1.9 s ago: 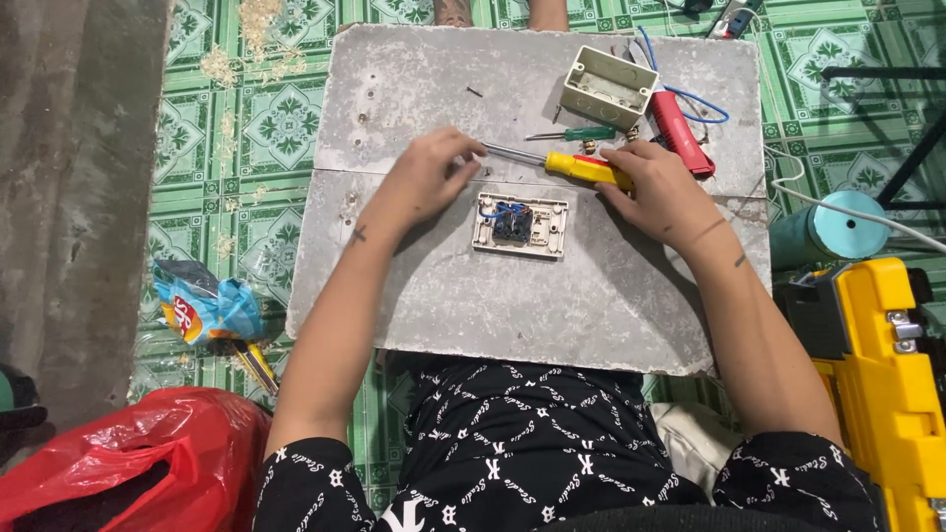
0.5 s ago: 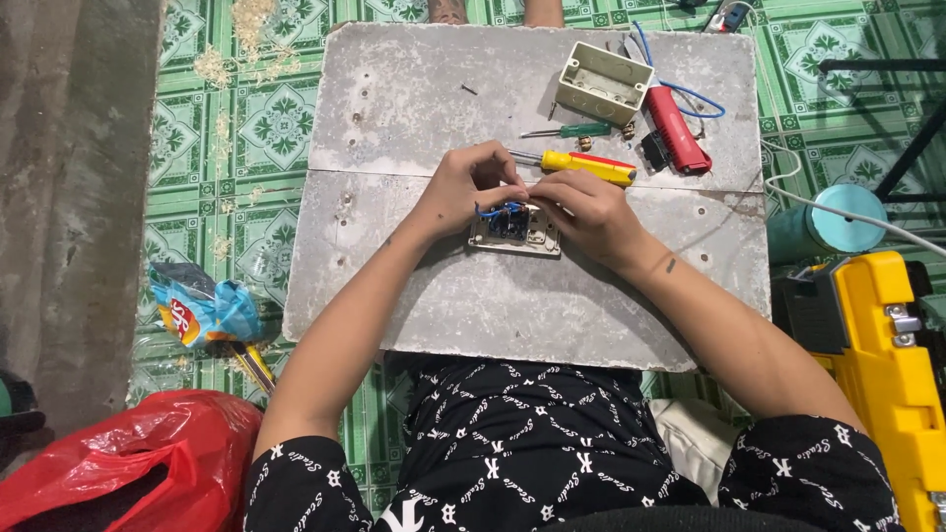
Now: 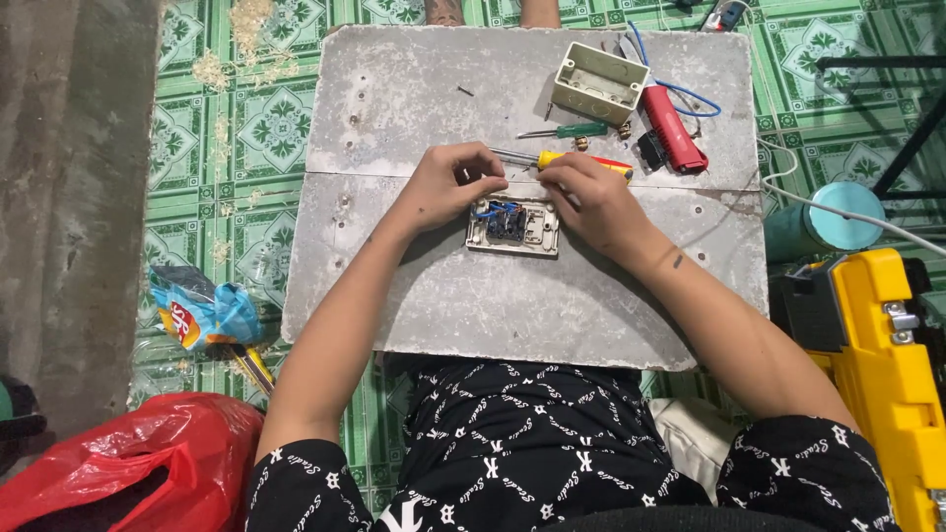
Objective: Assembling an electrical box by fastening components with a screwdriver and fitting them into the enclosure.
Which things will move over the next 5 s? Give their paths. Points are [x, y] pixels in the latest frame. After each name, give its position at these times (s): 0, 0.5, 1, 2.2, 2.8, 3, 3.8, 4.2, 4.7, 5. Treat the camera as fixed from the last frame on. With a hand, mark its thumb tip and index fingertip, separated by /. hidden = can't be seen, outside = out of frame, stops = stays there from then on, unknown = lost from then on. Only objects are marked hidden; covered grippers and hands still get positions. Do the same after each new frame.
left hand: [504, 185]/[500, 175] [469, 211]/[511, 183] [496, 245]/[522, 192] [506, 237]/[513, 193] stops
right hand: [548, 186]/[541, 177] [537, 175]/[536, 169] [522, 159]/[534, 161] [545, 235]/[539, 225] [543, 224]/[538, 211] [538, 223]/[536, 212] [566, 195]/[562, 191] [556, 219]/[549, 207] stops

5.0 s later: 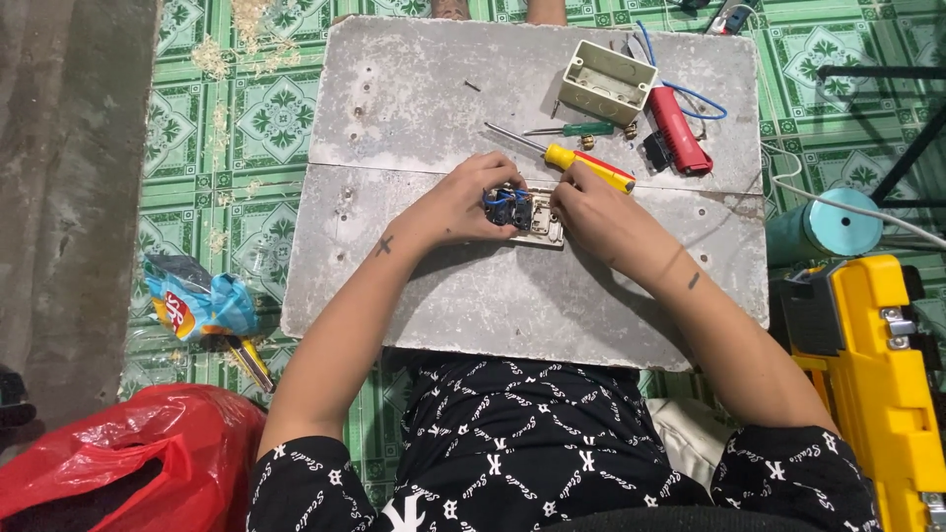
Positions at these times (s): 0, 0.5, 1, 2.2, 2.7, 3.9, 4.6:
right hand: [562, 215]/[557, 201] [554, 224]/[554, 211] [547, 215]/[548, 209] [535, 238]/[533, 230] stops

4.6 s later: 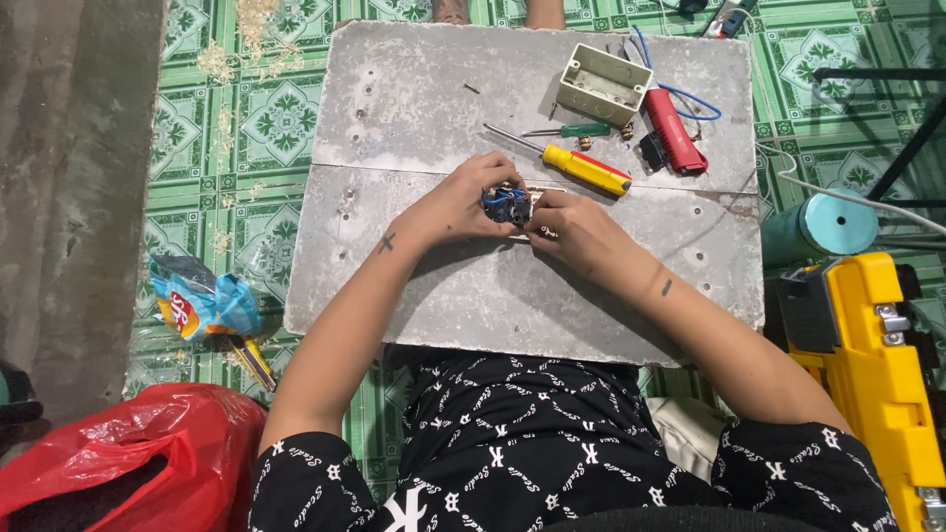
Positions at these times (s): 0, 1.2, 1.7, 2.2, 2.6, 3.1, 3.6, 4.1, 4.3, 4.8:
yellow and red screwdriver: [563, 158] [628, 125] [550, 162] [546, 165] [549, 173] [550, 177] [550, 188] stops
right hand: [529, 240]/[535, 235] [622, 132]/[651, 91] [530, 163]/[546, 135] [525, 161]/[548, 100] [558, 153]/[551, 104] [558, 164]/[546, 125] [536, 194]/[555, 142] [552, 175]/[564, 129] [565, 165]/[554, 119] [550, 189]/[566, 137]

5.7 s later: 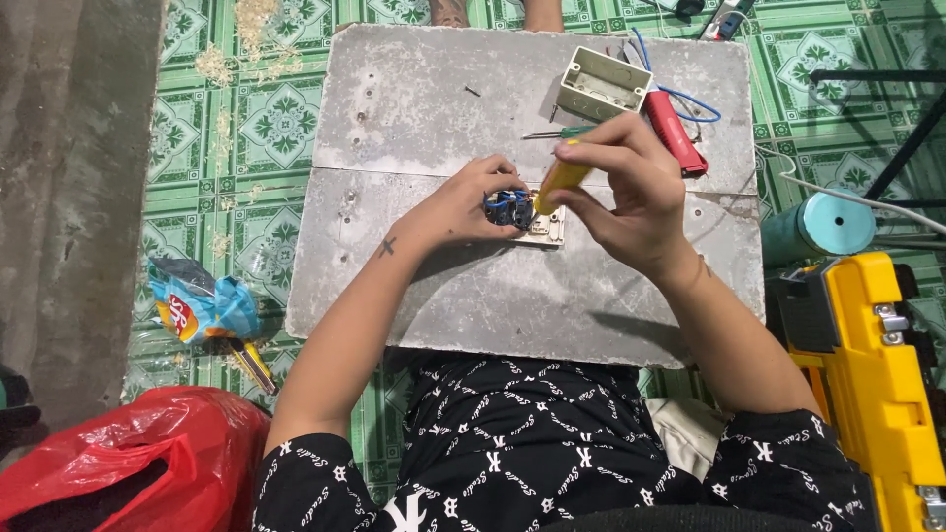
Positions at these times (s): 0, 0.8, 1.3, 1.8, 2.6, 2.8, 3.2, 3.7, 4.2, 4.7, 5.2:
yellow and red screwdriver: [553, 188] [551, 193] [552, 194] [547, 190] [552, 192] [552, 190] [552, 189] [556, 194] [554, 185] [557, 192] [614, 155]
right hand: [547, 186]/[558, 146] [553, 192]/[540, 146] [541, 205]/[545, 174] [541, 189]/[539, 140] [542, 198]/[550, 155] [552, 191]/[545, 132] [555, 186]/[550, 137] [545, 205]/[553, 167] [550, 190]/[550, 156] [544, 206]/[552, 159] [628, 143]/[660, 90]

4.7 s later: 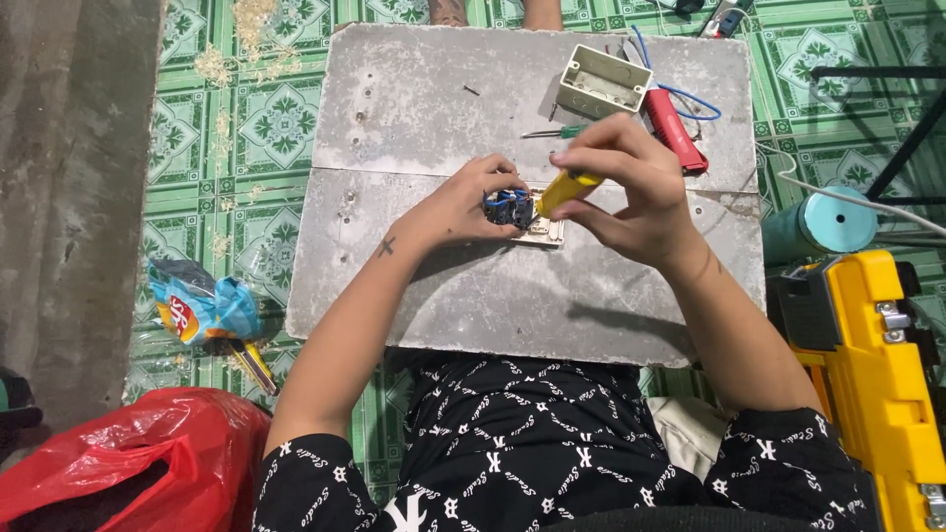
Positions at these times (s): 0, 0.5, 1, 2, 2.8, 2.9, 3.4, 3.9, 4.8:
yellow and red screwdriver: [557, 192] [615, 154] [566, 125] [554, 147] stops
left hand: [512, 237]/[521, 193] [513, 231]/[523, 193] [513, 231]/[519, 182] [496, 196]/[514, 191] [502, 195]/[521, 191] [502, 193]/[522, 188] [504, 197]/[519, 191] [508, 200]/[515, 194] [505, 205]/[514, 199]
right hand: [544, 206]/[552, 159] [629, 142]/[661, 89] [585, 143]/[605, 122] [539, 185]/[532, 180] [527, 194]/[521, 189] [526, 193]/[520, 188] [530, 202]/[516, 193] [531, 202]/[517, 204] [533, 202]/[518, 200]

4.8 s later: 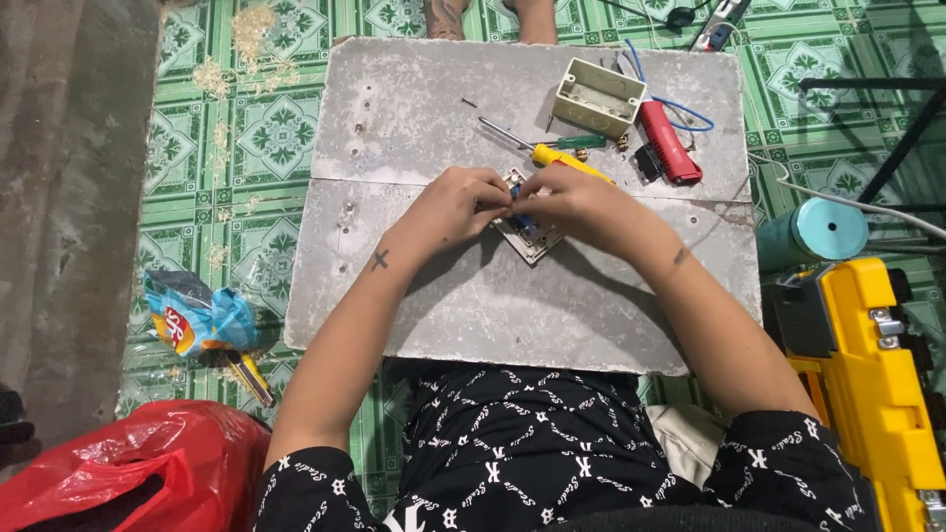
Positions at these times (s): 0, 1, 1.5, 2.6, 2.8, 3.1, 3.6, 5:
small green screwdriver: [563, 143] [586, 129] [567, 232] stops
right hand: [530, 210]/[515, 208] [601, 142]/[601, 132] [585, 246]/[583, 226] [577, 243]/[577, 224] [574, 244]/[575, 226] [570, 243]/[572, 223] [565, 238]/[565, 222] [561, 237]/[567, 228]

